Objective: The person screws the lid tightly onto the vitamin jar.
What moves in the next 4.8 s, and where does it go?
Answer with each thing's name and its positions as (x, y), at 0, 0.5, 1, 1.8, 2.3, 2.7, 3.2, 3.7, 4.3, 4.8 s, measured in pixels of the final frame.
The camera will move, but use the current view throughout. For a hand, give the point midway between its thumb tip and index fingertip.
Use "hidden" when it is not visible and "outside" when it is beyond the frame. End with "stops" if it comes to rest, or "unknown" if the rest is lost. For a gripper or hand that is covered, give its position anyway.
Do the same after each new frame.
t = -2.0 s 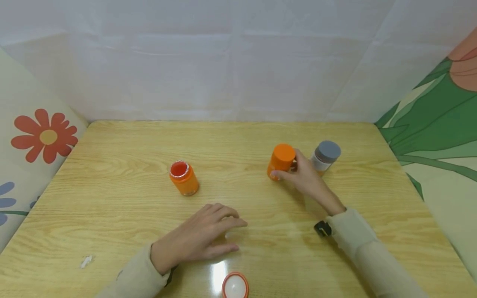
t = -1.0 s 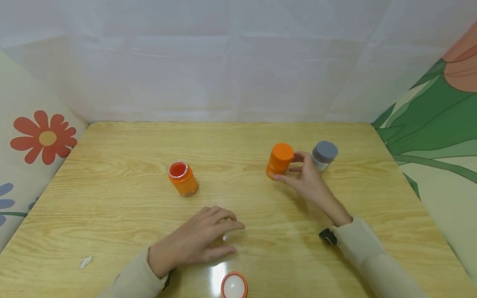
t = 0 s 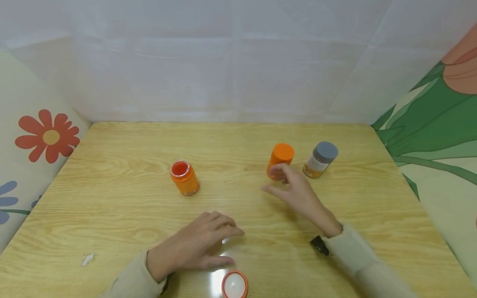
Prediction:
orange lid with white liner: (235, 285) (235, 285) (235, 285) (235, 285) (235, 285) (235, 285) (235, 282) (233, 272) (229, 264) (226, 262)
left hand: (240, 251) (241, 262) (237, 267) (231, 276) (232, 282) (234, 286) (236, 286) (233, 276) (229, 268) (228, 267)
right hand: (269, 180) (255, 180) (241, 179) (226, 179) (221, 178) (218, 177) (213, 177) (206, 175) (191, 177) (182, 177)

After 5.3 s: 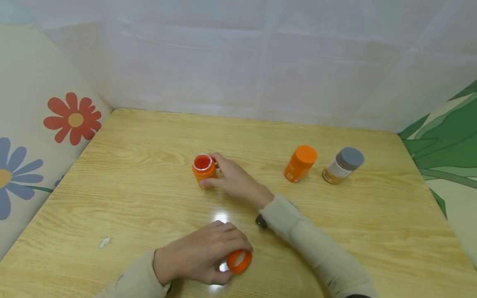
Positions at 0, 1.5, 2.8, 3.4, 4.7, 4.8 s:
orange vitamin jar: (205, 171) (239, 192) (263, 205) (264, 209) (267, 219) (267, 219)
orange lid with white liner: (239, 261) (245, 254) (245, 236) (243, 220) (251, 209) (252, 210)
left hand: (243, 267) (248, 259) (248, 239) (248, 224) (258, 213) (260, 214)
right hand: (202, 171) (236, 191) (258, 205) (260, 208) (259, 220) (258, 221)

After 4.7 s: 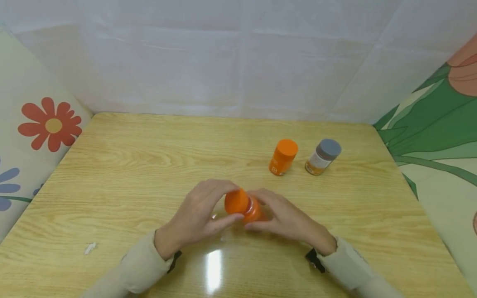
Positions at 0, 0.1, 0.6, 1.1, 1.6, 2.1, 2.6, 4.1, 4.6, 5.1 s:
orange lid with white liner: (237, 202) (237, 203) (240, 208) (239, 209) (239, 208) (240, 215) stops
left hand: (244, 205) (245, 206) (249, 210) (248, 212) (248, 212) (245, 223) (250, 217) (248, 215) (248, 220) (248, 216)

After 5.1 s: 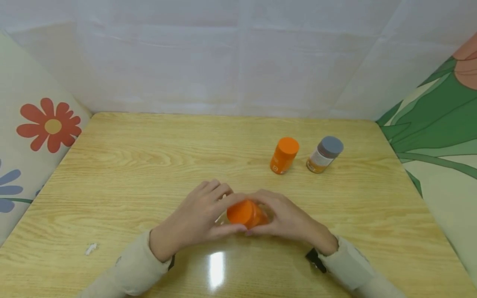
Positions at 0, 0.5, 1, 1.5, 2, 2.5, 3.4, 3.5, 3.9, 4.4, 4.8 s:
left hand: (249, 216) (245, 224) (252, 221) (249, 225) (251, 223) (251, 224) (249, 225) (248, 226) (245, 230) (251, 223) (249, 227)

